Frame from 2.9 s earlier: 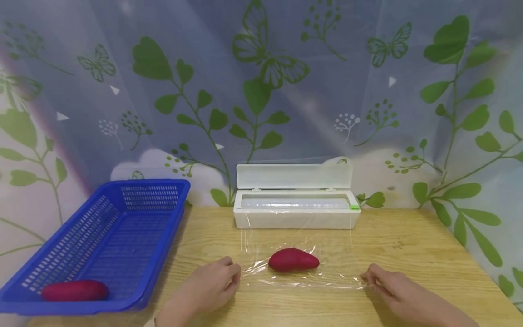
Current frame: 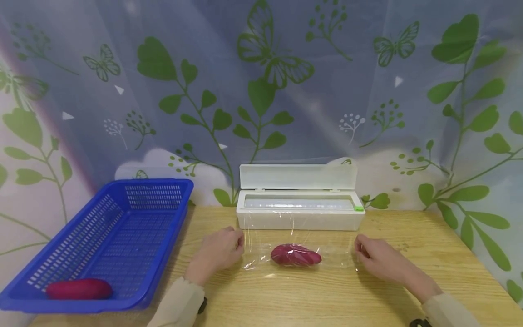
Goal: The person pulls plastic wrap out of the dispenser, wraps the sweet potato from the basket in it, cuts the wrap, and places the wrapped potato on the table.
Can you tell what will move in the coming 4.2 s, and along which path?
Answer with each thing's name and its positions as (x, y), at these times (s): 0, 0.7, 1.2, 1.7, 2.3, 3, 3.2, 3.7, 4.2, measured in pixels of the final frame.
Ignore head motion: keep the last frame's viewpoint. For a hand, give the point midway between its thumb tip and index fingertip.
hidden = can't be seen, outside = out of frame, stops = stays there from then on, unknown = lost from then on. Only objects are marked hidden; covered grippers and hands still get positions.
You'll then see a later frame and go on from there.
purple sweet potato: (296, 255) (297, 266) (297, 256) (298, 245) (298, 242) (322, 255) stops
sheet of clear plastic wrap: (299, 250) (304, 258) (300, 250) (297, 242) (302, 240) (328, 247) stops
left hand: (240, 244) (264, 257) (285, 257) (287, 238) (287, 233) (310, 218) (315, 215) (342, 202) (356, 204)
right hand: (351, 248) (345, 268) (310, 259) (303, 242) (323, 222) (348, 203) stops

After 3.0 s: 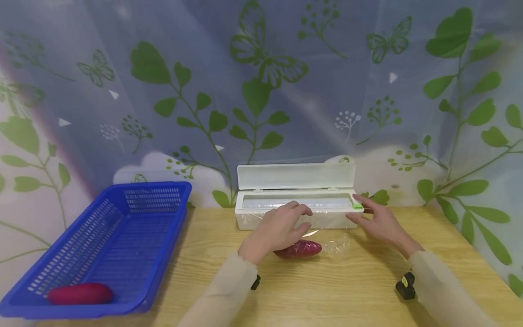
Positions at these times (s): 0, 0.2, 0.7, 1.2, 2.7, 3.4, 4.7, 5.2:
green sliding cutter: (357, 206) (357, 206) (357, 206) (358, 209) hidden (354, 206) (289, 208) (263, 208)
left hand: (309, 218) (313, 214) (340, 200) (354, 202) (349, 206) (346, 207) (284, 207) (264, 207)

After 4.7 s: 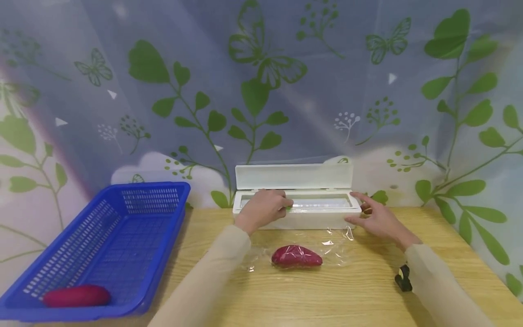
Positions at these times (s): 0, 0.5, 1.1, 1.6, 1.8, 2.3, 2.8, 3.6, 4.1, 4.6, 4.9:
green sliding cutter: (288, 208) (262, 209) (248, 209) (246, 208) (246, 208) (243, 209) (240, 210) stops
left hand: (283, 208) (263, 208) (250, 209) (248, 209) (248, 208) (246, 208) (242, 208) (241, 207) (247, 206) (252, 211) (250, 213)
right hand: (344, 203) (344, 203) (343, 203) (344, 203) (344, 203) (344, 203) (344, 203) (347, 204) (347, 208) (338, 212) (340, 216)

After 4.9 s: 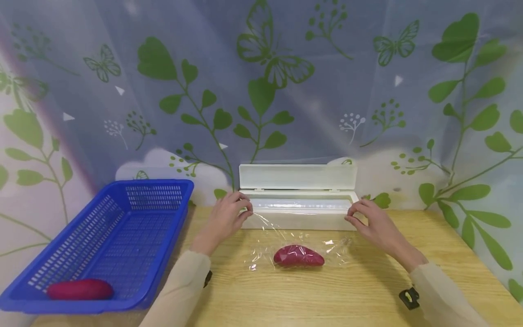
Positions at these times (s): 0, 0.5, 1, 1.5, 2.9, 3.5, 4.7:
sheet of clear plastic wrap: (300, 246) (300, 250) (301, 261) (303, 265) (297, 255) (296, 254) (296, 259)
left hand: (253, 212) (248, 223) (244, 273) (255, 264) (291, 247) (286, 242) (274, 244)
right hand: (343, 217) (349, 231) (359, 279) (350, 275) (300, 252) (303, 246) (313, 251)

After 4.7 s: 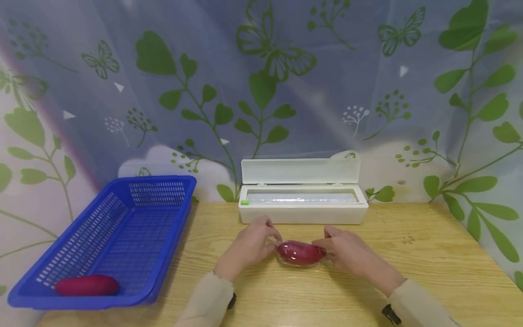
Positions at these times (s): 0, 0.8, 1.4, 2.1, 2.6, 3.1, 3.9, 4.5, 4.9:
purple sweet potato: (300, 253) (299, 247) (302, 234) (305, 238) (310, 240) (315, 245) (338, 244) (405, 235) (431, 235)
sheet of clear plastic wrap: (300, 253) (299, 247) (302, 234) (305, 238) (310, 240) (315, 245) (338, 244) (405, 235) (431, 235)
left hand: (278, 240) (289, 240) (289, 231) (294, 233) (295, 233) (295, 236) (278, 219) (261, 207) (261, 209)
right hand: (316, 246) (316, 245) (311, 226) (310, 236) (318, 238) (317, 245) (335, 245) (398, 237) (423, 237)

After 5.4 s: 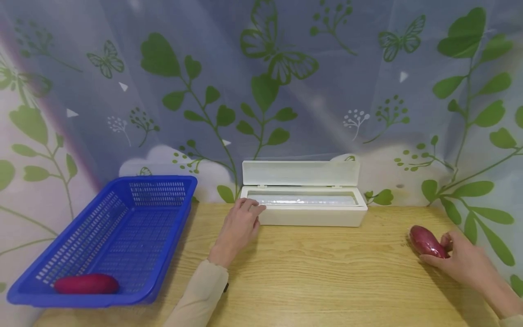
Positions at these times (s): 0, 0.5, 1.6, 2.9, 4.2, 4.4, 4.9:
length of clear plastic wrap: hidden hidden (304, 200) (301, 192) (303, 189) stops
left hand: (261, 210) (262, 210) (261, 197) (258, 194) (253, 178) (252, 176) (251, 173)
right hand: (423, 247) (423, 249) (374, 219) (344, 190) (349, 178) (351, 176) (353, 173)

